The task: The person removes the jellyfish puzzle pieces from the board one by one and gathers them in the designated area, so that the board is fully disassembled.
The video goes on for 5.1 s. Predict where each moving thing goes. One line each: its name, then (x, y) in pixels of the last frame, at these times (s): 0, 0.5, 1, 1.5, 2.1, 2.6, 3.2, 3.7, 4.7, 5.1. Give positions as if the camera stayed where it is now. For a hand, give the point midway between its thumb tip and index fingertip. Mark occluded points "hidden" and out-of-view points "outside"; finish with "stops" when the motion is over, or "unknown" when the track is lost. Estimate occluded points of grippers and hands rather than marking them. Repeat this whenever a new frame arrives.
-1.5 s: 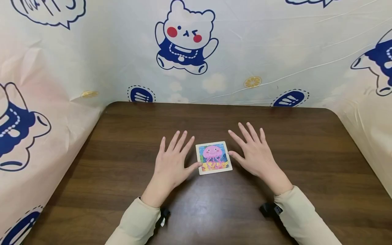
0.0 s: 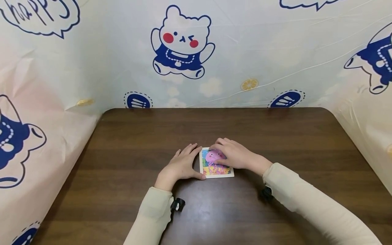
blue and pink corner puzzle piece: (206, 154) (206, 154) (206, 154) (206, 154) (206, 154) (206, 154) (205, 153) (205, 152) (232, 129) (237, 125)
right hand: (206, 157) (201, 155) (201, 154) (201, 155) (200, 154) (202, 152) (199, 155) (199, 152) (227, 127) (233, 122)

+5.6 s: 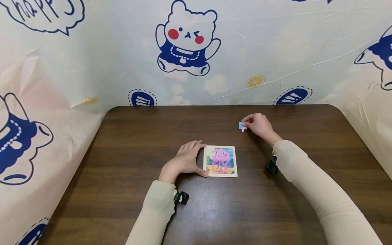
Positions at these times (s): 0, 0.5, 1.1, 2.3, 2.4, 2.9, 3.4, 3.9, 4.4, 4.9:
pink jellyfish face puzzle piece: (219, 152) (219, 152) (219, 152) (219, 152) (219, 152) (219, 152) (219, 151) (221, 149) (232, 139) (244, 130)
right hand: (238, 124) (233, 124) (216, 140) (210, 154) (210, 154) (210, 153) (210, 151) (212, 149) (224, 139) (236, 129)

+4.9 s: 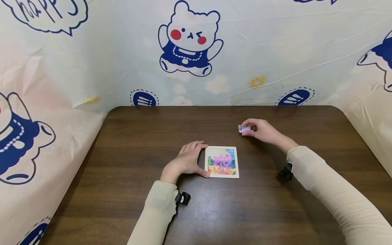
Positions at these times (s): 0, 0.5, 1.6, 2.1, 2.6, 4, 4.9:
pink jellyfish face puzzle piece: (246, 131) (253, 126) (253, 127) (252, 127) hidden (253, 127) (253, 127)
right hand: (237, 130) (245, 125) (246, 126) (245, 125) (231, 136) (222, 156) (222, 153)

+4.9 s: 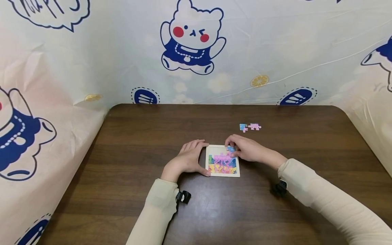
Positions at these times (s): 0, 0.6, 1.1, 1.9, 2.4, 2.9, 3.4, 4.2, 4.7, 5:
blue and pink corner puzzle piece: (231, 150) (233, 150) (248, 144) (268, 130) stops
right hand: (223, 152) (225, 150) (241, 143) (262, 127) (261, 124) (260, 124) (253, 128) (227, 147) (214, 156) (209, 158)

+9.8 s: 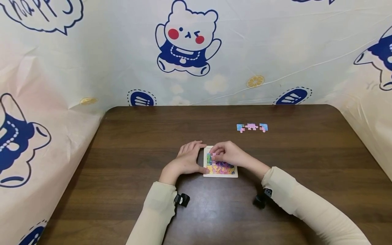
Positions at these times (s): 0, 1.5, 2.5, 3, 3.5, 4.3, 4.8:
green and pink edge puzzle piece: (211, 158) (241, 135) stops
right hand: (206, 157) (237, 134) (223, 143) (215, 155) (214, 159) (214, 160) (216, 155)

